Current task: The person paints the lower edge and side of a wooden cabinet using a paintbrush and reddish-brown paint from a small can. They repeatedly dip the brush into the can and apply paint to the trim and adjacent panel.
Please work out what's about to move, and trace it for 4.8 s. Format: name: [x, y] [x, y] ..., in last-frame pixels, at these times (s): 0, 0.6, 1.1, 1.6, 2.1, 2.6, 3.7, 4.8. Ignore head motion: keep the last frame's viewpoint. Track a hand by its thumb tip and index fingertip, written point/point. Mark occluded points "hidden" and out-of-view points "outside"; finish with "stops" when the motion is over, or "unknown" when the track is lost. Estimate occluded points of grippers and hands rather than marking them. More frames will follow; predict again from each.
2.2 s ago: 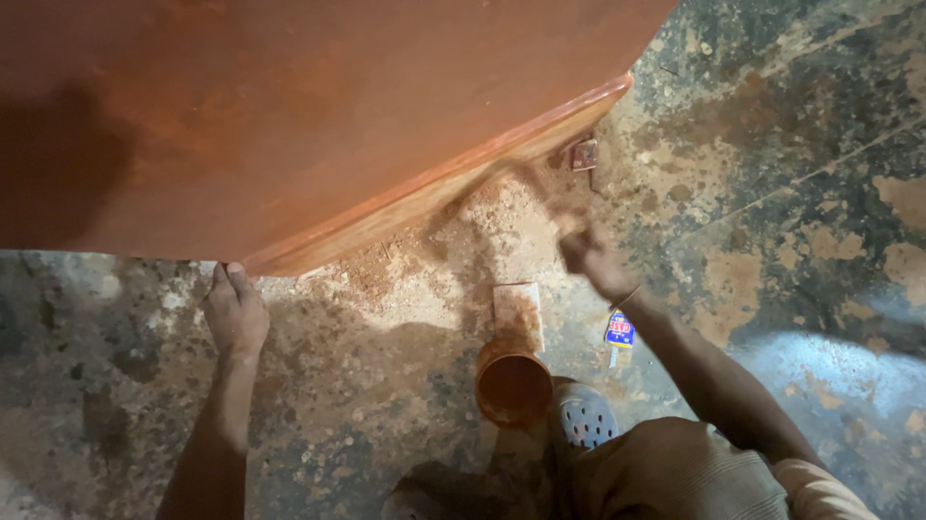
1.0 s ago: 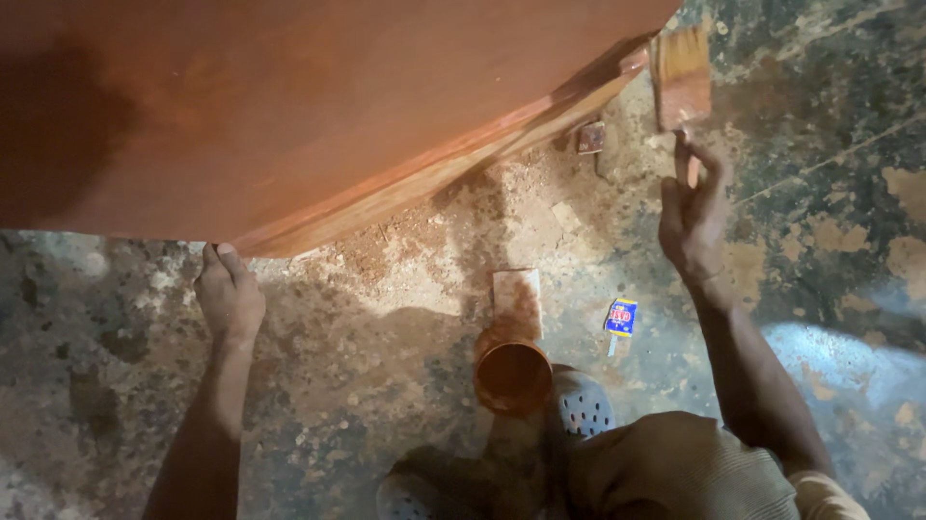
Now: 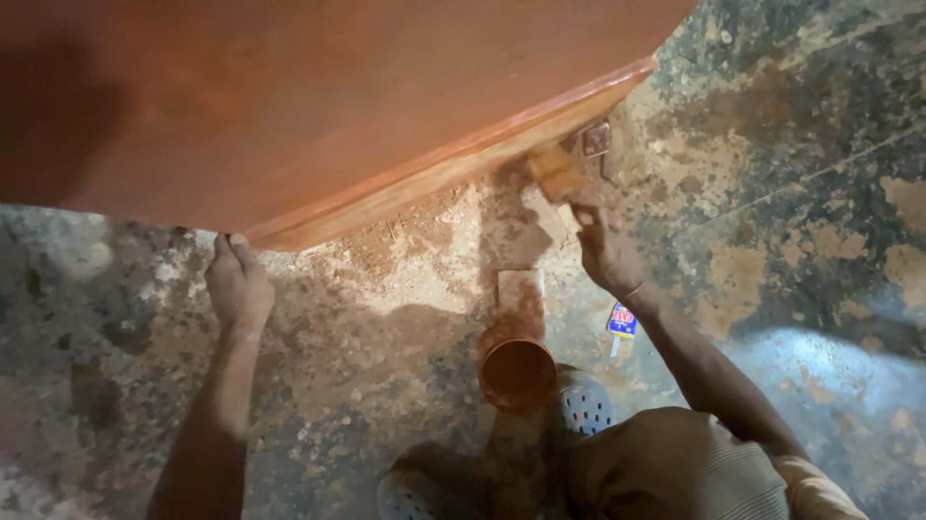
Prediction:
wide paintbrush with wooden handle: [564, 188] [541, 156] [509, 177] [538, 365] [515, 325] [668, 137] [538, 181] [619, 146]
right hand: [584, 224]/[583, 194] [561, 227]/[568, 199] [554, 257]/[543, 221] [584, 370]/[565, 373] [581, 312]/[548, 316] [636, 192]/[650, 165] [551, 222]/[553, 205] [618, 193]/[619, 186]

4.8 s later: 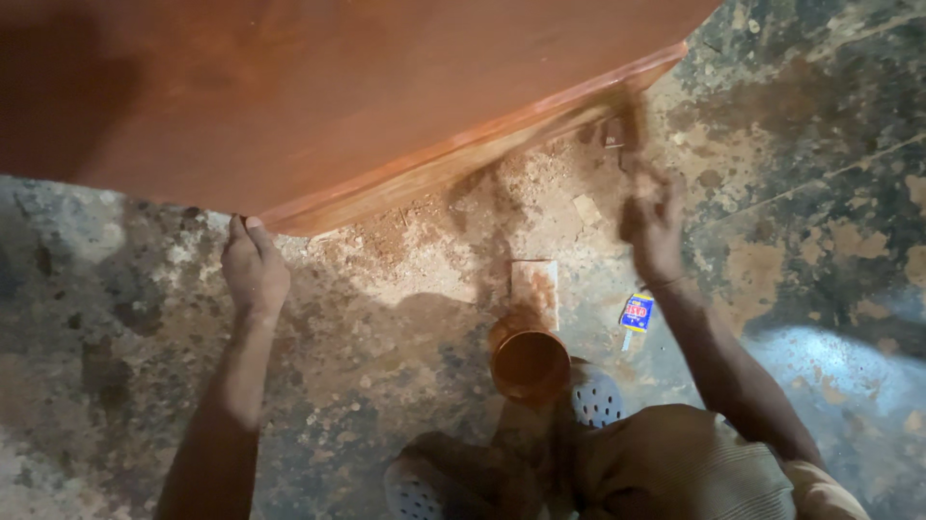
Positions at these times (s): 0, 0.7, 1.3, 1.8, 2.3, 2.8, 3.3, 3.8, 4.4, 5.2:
wide paintbrush with wooden handle: [637, 144] [589, 153] [526, 175] [551, 169] [332, 244] [297, 256] [367, 243] [293, 266] [432, 213] [453, 200]
left hand: [252, 221]/[255, 212] [254, 217]/[257, 210] [253, 215]/[255, 210] [262, 212]/[264, 201] [282, 266]/[306, 252] [329, 281]/[343, 262] [383, 278]/[391, 262] [313, 299]/[325, 280] [430, 255]/[441, 241] [458, 248]/[462, 233]
right hand: [634, 191]/[635, 184] [607, 201]/[605, 186] [541, 236]/[540, 207] [539, 251]/[549, 210] [382, 288]/[364, 271] [443, 252]/[430, 222] [480, 251]/[473, 223] [531, 184]/[532, 157] [541, 191]/[530, 128] [545, 192]/[528, 129]

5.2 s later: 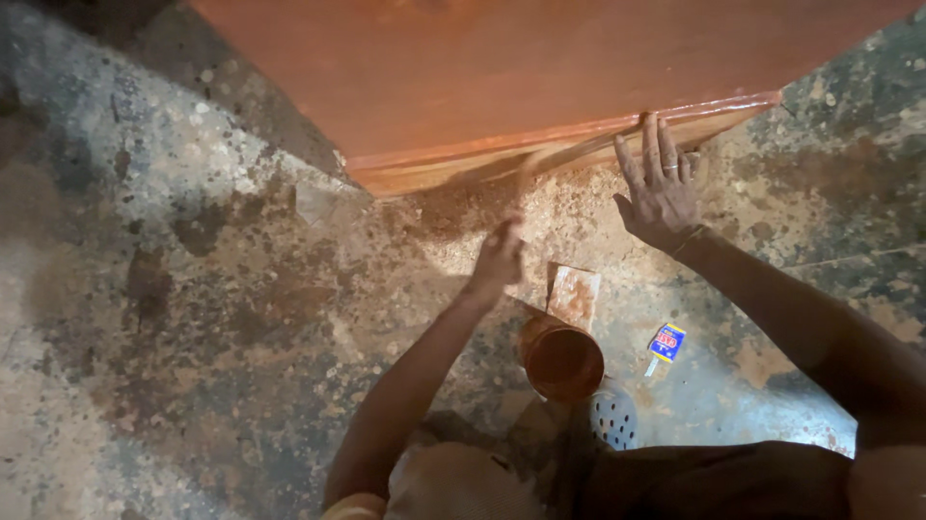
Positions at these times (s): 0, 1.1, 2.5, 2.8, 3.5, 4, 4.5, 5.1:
wide paintbrush with wooden handle: [521, 192] [357, 244] [474, 191] [353, 226] [352, 228] [477, 204] [516, 198] [592, 177]
left hand: [517, 239]/[521, 226] [378, 259]/[382, 255] [477, 241]/[479, 230] [384, 255]/[381, 235] [387, 255]/[379, 236] [491, 267]/[471, 227] [342, 190]/[333, 181] [355, 178]/[349, 157]
right hand: [616, 201]/[619, 136] [615, 197]/[608, 142] [613, 199]/[608, 143] [610, 197]/[607, 141] [605, 201]/[606, 146] [480, 253]/[477, 242] [534, 237]/[529, 229] [602, 210]/[604, 192]

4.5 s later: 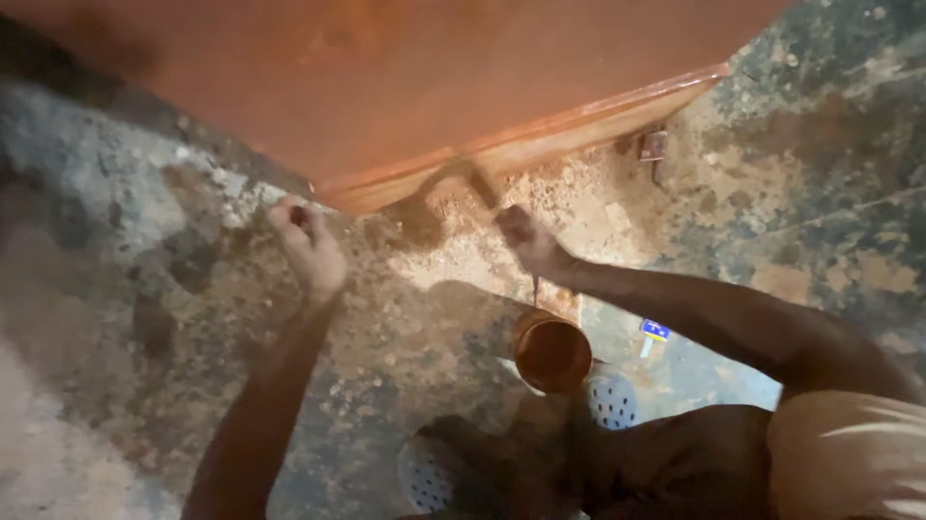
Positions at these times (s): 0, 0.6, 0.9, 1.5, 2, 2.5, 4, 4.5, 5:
wide paintbrush with wooden handle: [486, 195] [561, 165] [547, 164] [579, 161] [708, 139] [496, 197] [566, 167] [720, 139] [479, 196]
left hand: [311, 209]/[301, 201] [326, 195]/[318, 175] [320, 197]/[306, 172] [319, 191]/[313, 177] [323, 192]/[309, 171] [319, 195]/[307, 173] [329, 198]/[312, 170] [318, 193]/[314, 176] [320, 186]/[315, 176]
right hand: [509, 231]/[503, 224] [575, 196]/[575, 178] [563, 203]/[556, 188] [586, 194]/[578, 189] [685, 164]/[688, 165] [521, 222]/[528, 224] [573, 203]/[574, 194] [682, 165]/[684, 167] [518, 234]/[509, 225]

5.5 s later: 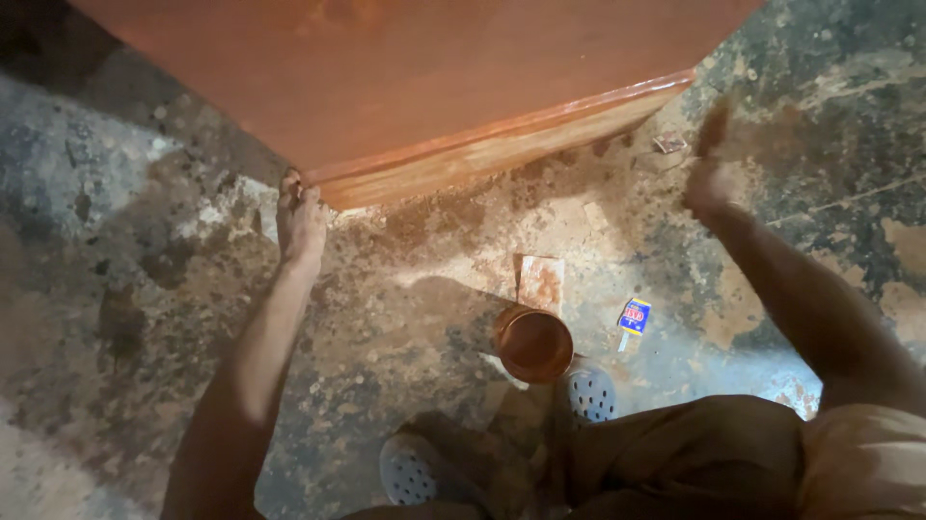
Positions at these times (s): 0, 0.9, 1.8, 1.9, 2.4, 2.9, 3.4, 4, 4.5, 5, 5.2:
wide paintbrush with wooden handle: [710, 137] [533, 179] [474, 192] [419, 213] [555, 178] [403, 214] [615, 148] [467, 202] [740, 113] [509, 131] [728, 70]
left hand: [306, 186]/[302, 178] [318, 186]/[304, 162] [306, 191]/[290, 165] [308, 191]/[297, 167] [305, 194]/[305, 175] [295, 190]/[303, 177] [278, 184]/[285, 176] [285, 184]/[294, 184] [286, 180]/[296, 176] stops
right hand: [663, 163]/[660, 166] [519, 216]/[520, 217] [472, 232]/[473, 232] [435, 245]/[435, 244] [551, 204]/[549, 195] [430, 261]/[425, 243] [595, 214]/[595, 202] [507, 248]/[497, 220] [693, 166]/[731, 134] [534, 200]/[533, 154] [694, 139]/[726, 102]

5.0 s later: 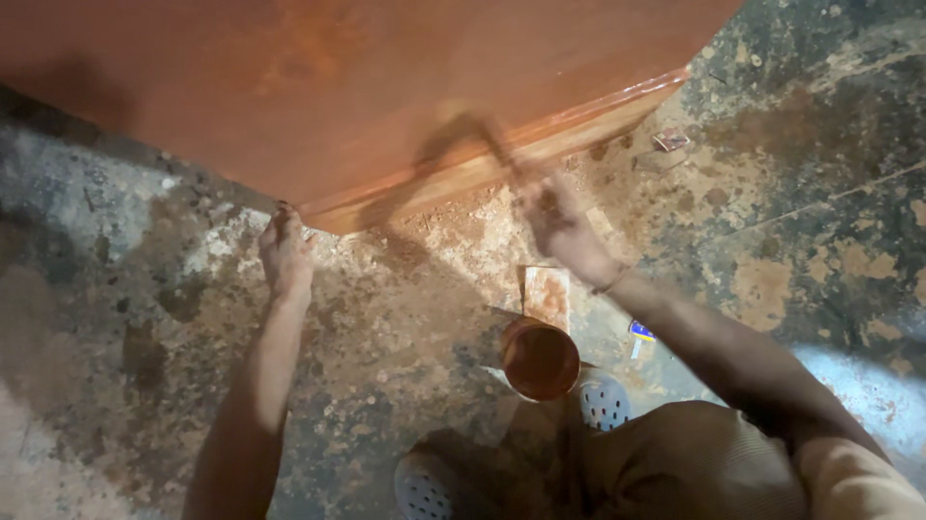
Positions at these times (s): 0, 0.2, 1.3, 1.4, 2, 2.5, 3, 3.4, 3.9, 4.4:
wide paintbrush with wooden handle: [499, 152] [724, 77] [682, 54] [485, 124] [514, 30] [359, 198] [286, 190] [462, 258] [589, 354] [583, 355]
left hand: [289, 212]/[299, 212] [292, 205]/[304, 204] [291, 197]/[278, 181] [283, 191]/[282, 176] [277, 186]/[277, 164] [261, 184]/[281, 161] [239, 200]/[266, 177] [305, 222]/[299, 196] [516, 319]/[515, 294] [507, 301]/[505, 294]
right hand: [529, 219]/[525, 173] [693, 150]/[725, 110] [636, 163]/[659, 113] [506, 268]/[502, 186] [528, 214]/[521, 93] [417, 271]/[376, 201] [354, 261]/[310, 209] [534, 299]/[491, 273] [643, 377]/[603, 368] [624, 365]/[593, 352]

